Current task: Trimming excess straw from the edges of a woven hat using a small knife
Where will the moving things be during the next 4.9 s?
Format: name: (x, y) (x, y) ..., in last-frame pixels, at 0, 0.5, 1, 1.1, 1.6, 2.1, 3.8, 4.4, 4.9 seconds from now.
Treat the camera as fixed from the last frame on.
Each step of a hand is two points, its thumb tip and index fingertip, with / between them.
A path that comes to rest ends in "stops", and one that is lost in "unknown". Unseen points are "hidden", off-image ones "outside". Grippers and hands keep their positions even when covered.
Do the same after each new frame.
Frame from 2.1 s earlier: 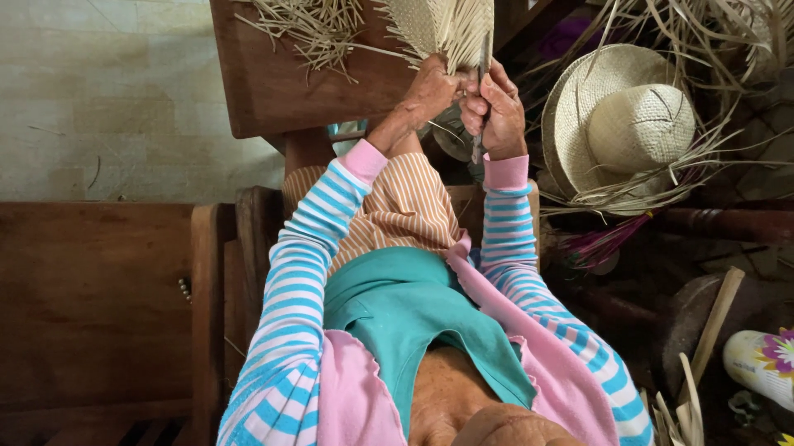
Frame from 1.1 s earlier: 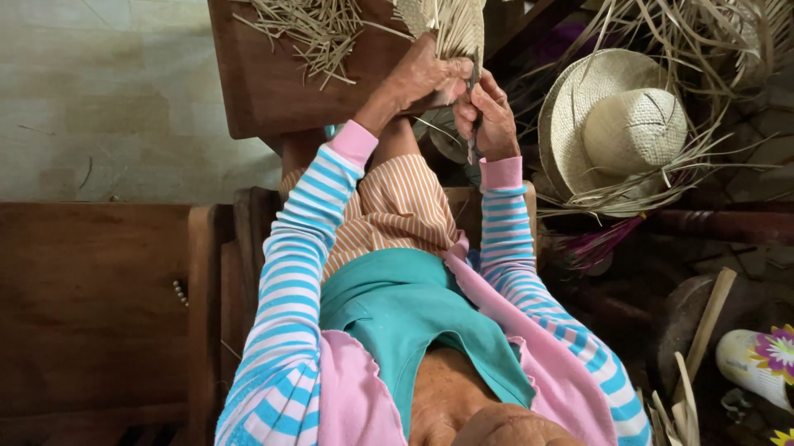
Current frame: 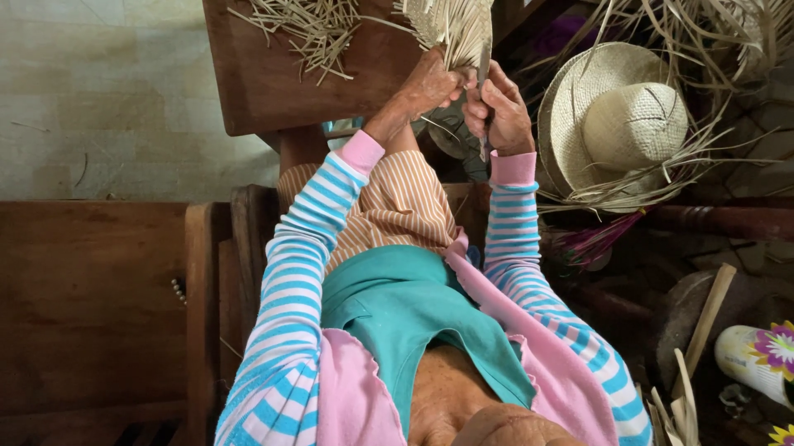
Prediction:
small knife: (483, 99) (480, 98) (473, 108) (475, 93) (473, 101) (479, 93) (463, 95) (465, 98) (478, 101)
woven straw hat with fringed edge: (452, 25) (451, 26) (453, 26) (455, 25) (454, 17) (457, 20) (426, 25) (425, 18) (436, 25)
left hand: (473, 78)/(468, 89) (464, 81)/(468, 92) (473, 91)/(470, 101) (428, 76)/(424, 82) (465, 58)/(466, 71) (460, 59)/(457, 68) (410, 74)/(422, 76) (452, 44)/(453, 59) (462, 67)/(459, 77)
right hand: (485, 83)/(474, 71) (482, 83)/(475, 80) (471, 80)/(473, 60) (477, 77)/(474, 59) (471, 87)/(464, 73) (483, 81)/(474, 64) (462, 78)/(466, 58) (463, 85)/(460, 67) (480, 85)/(472, 64)

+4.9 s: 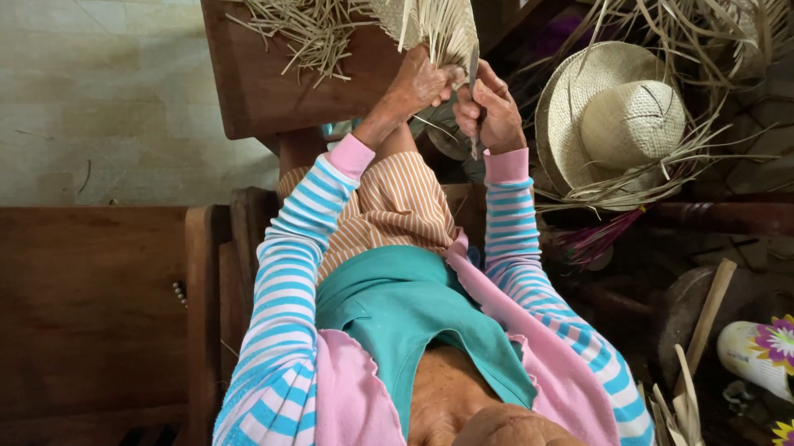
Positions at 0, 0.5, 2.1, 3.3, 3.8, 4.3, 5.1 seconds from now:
small knife: (474, 102) (473, 100) (478, 104) (469, 97) (476, 107) (485, 105) (459, 90)
woven straw hat with fringed edge: (432, 27) (432, 29) (443, 30) (449, 30) (457, 30) (464, 28) (427, 20)
left hand: (458, 69)/(456, 79) (440, 78)/(438, 81) (446, 89)/(455, 74) (390, 20)/(380, 51) (470, 73)/(461, 85) (469, 67)/(467, 83) (436, 55)/(435, 67)
right hand: (476, 86)/(467, 65) (470, 84)/(464, 79) (475, 87)/(466, 84) (466, 84)/(460, 72) (477, 96)/(468, 76) (484, 83)/(475, 54) (461, 72)/(456, 49)

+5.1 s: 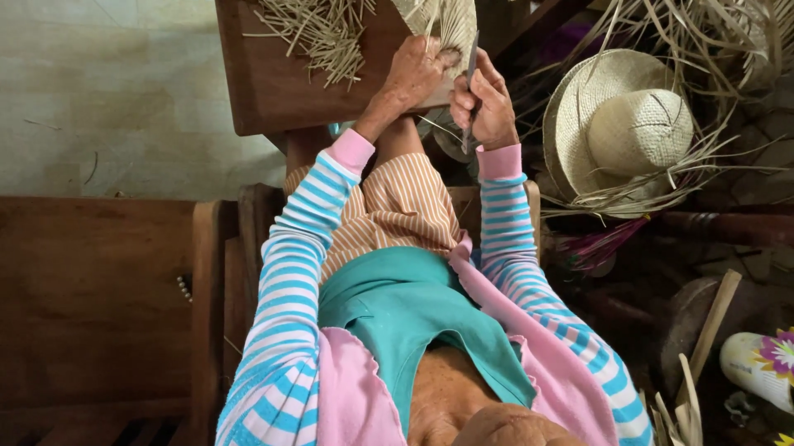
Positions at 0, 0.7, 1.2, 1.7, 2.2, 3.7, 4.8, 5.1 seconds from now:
small knife: (470, 93) (474, 92) (465, 113) (464, 97) (476, 107) (467, 91) stops
woven straw hat with fringed edge: (440, 22) (445, 25) (442, 28) (444, 28) (463, 28) (423, 22) stops
left hand: (447, 58)/(445, 70) (453, 72)/(449, 71) (461, 75)/(442, 74) (405, 10)/(418, 18) (461, 72)/(454, 86) (448, 61)/(430, 71) (425, 19)/(430, 68) (456, 58)/(443, 62)
right hand: (473, 75)/(469, 51) (474, 68)/(467, 58) (461, 78)/(461, 71) (461, 82)/(463, 66) (476, 89)/(469, 65) (464, 61)/(456, 54) (458, 73)/(459, 68) (459, 80)/(456, 64)

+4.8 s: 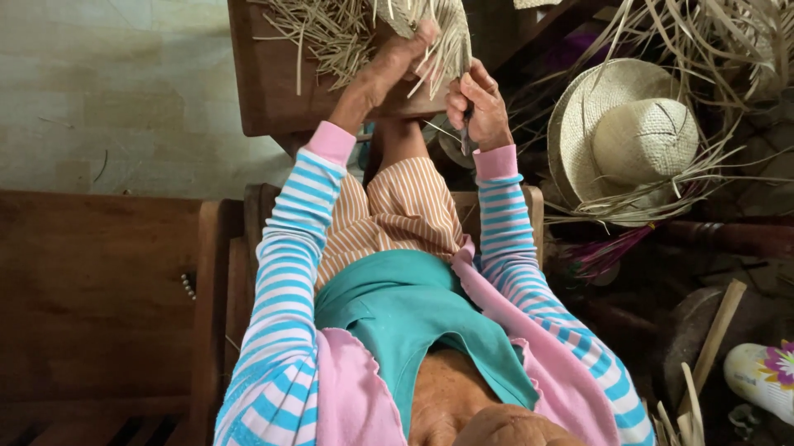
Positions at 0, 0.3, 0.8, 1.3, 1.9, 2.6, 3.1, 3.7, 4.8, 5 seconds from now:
left hand: (428, 23)/(432, 71) (459, 61)/(446, 66) (455, 75)/(456, 88) (450, 84)/(452, 87) (387, 61)/(379, 56) (456, 70)/(450, 82) (446, 87)/(438, 86) (441, 95)/(444, 97) (448, 59)/(450, 58) (463, 70)/(449, 87)

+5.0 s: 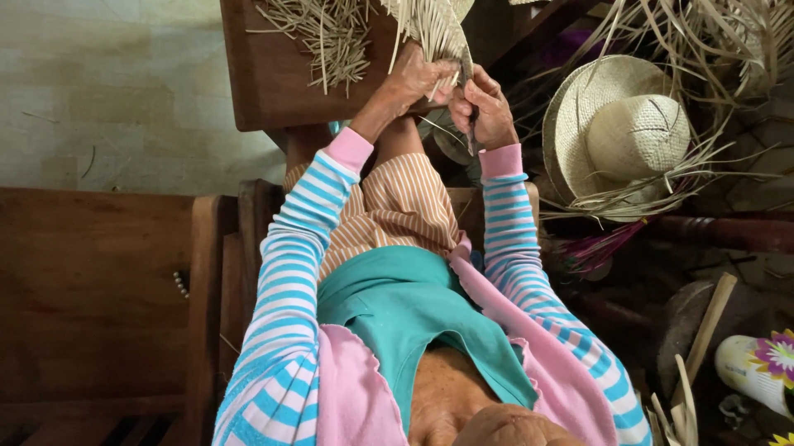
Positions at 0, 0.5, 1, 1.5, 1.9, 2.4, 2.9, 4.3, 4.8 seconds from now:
woven straw hat with fringed edge: (432, 27) (435, 30) (439, 29) (442, 27) (444, 27) (450, 29) (451, 28) (436, 19) (439, 25)
left hand: (462, 68)/(448, 86) (467, 75)/(458, 85) (439, 61)/(454, 71) (457, 84)/(445, 98) (451, 78)/(451, 85) (448, 82)/(441, 91) (460, 74)/(450, 93) (461, 67)/(451, 79) (458, 74)/(459, 83)

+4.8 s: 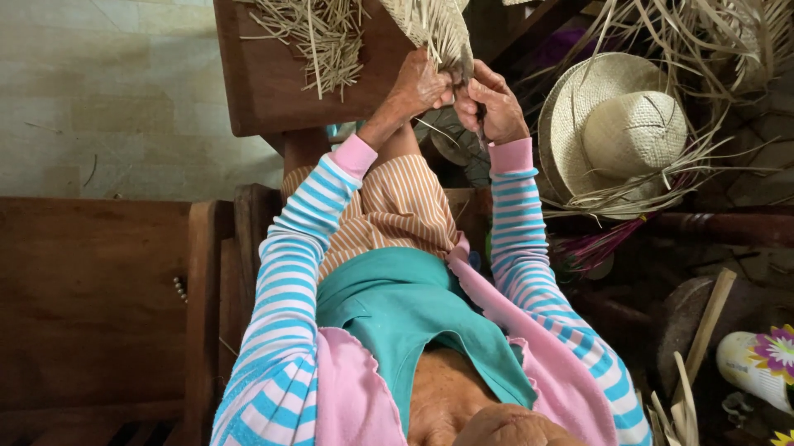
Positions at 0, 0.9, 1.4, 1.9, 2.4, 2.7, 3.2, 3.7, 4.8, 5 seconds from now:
woven straw hat with fringed edge: (431, 27) (429, 28) (426, 25) (425, 23) (432, 25) (432, 28) (433, 26) (441, 22) (415, 22) (414, 22)
left hand: (451, 76)/(452, 84) (446, 86)/(447, 87) (425, 46)/(435, 55) (449, 71)/(440, 84) (447, 77)/(441, 87) (448, 80)/(452, 89) (464, 92)/(451, 99) (388, 21)/(409, 35) (443, 78)/(444, 77) (437, 79)/(443, 78)

